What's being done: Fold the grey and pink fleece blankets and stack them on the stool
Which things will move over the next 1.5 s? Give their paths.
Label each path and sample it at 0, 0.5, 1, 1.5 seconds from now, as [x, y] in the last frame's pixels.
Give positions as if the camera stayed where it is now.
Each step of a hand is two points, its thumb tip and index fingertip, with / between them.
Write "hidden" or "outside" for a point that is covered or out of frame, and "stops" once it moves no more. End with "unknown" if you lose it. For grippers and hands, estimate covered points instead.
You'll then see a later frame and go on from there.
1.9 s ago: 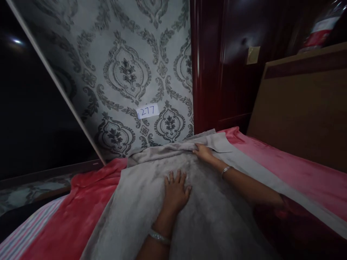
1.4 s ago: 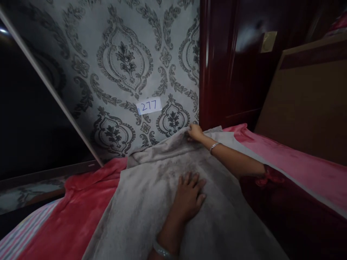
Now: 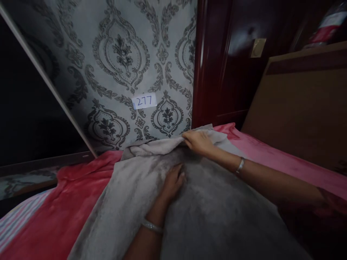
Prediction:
grey fleece blanket with a pale band: [168, 144] [177, 157] [203, 215] outside
left hand: [184, 174]/[185, 164] [181, 172]/[182, 166] [173, 239]/[166, 232] outside
right hand: [185, 141]/[183, 140] [199, 169]/[194, 169] [194, 259]/[190, 257] [217, 196]/[208, 192]

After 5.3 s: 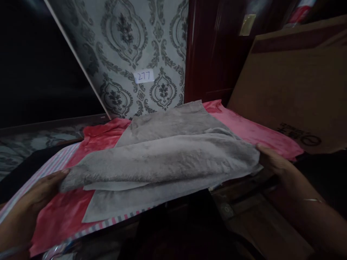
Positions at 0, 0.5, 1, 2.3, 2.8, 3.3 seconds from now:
grey fleece blanket with a pale band: [163, 160] [158, 157] [167, 161] [167, 151] [163, 143] [159, 138]
right hand: [252, 145]/[253, 152] [248, 138]/[251, 140] [232, 165]/[228, 156] [227, 136]/[235, 135] unknown

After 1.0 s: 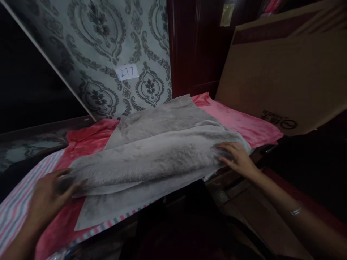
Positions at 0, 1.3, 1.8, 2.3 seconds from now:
grey fleece blanket with a pale band: [157, 159] [156, 149] [151, 142] [148, 136]
left hand: [78, 182]/[73, 173] [73, 145]/[71, 143] unknown
right hand: [220, 156]/[216, 148] [213, 128]/[221, 126] unknown

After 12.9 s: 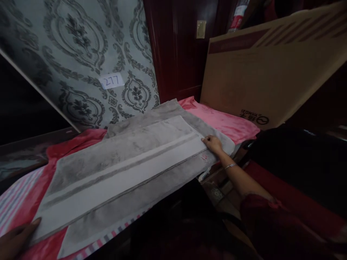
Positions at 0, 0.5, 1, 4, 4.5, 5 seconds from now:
grey fleece blanket with a pale band: [133, 165] [139, 165] [141, 163] stops
right hand: [203, 139]/[205, 142] [203, 142]/[204, 143] [159, 140]/[155, 133] [147, 135]/[147, 130] [180, 120]/[180, 117] [146, 149]/[143, 140]

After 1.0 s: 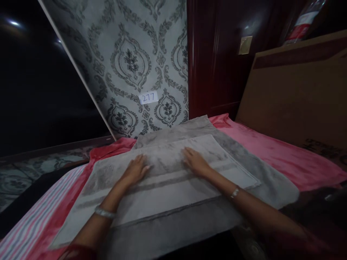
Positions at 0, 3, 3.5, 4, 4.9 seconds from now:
left hand: [145, 165]/[144, 156] [109, 172]/[106, 167] unknown
right hand: [186, 159]/[183, 150] [172, 148]/[173, 143] [211, 137]/[211, 134] [172, 166]/[169, 155] [186, 157]/[185, 150]

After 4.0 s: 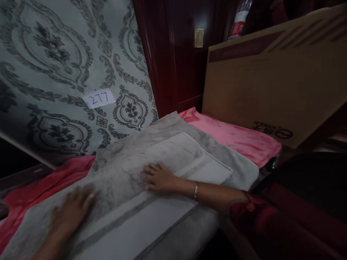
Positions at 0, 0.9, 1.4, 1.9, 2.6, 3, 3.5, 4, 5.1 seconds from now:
right hand: [146, 183]/[141, 170] [161, 166]/[159, 157] [153, 179]/[150, 169] [116, 202]/[116, 188] [113, 209]/[113, 193] [189, 155]/[188, 148] [138, 183]/[135, 172] [204, 149]/[202, 147] [206, 153]/[206, 154]

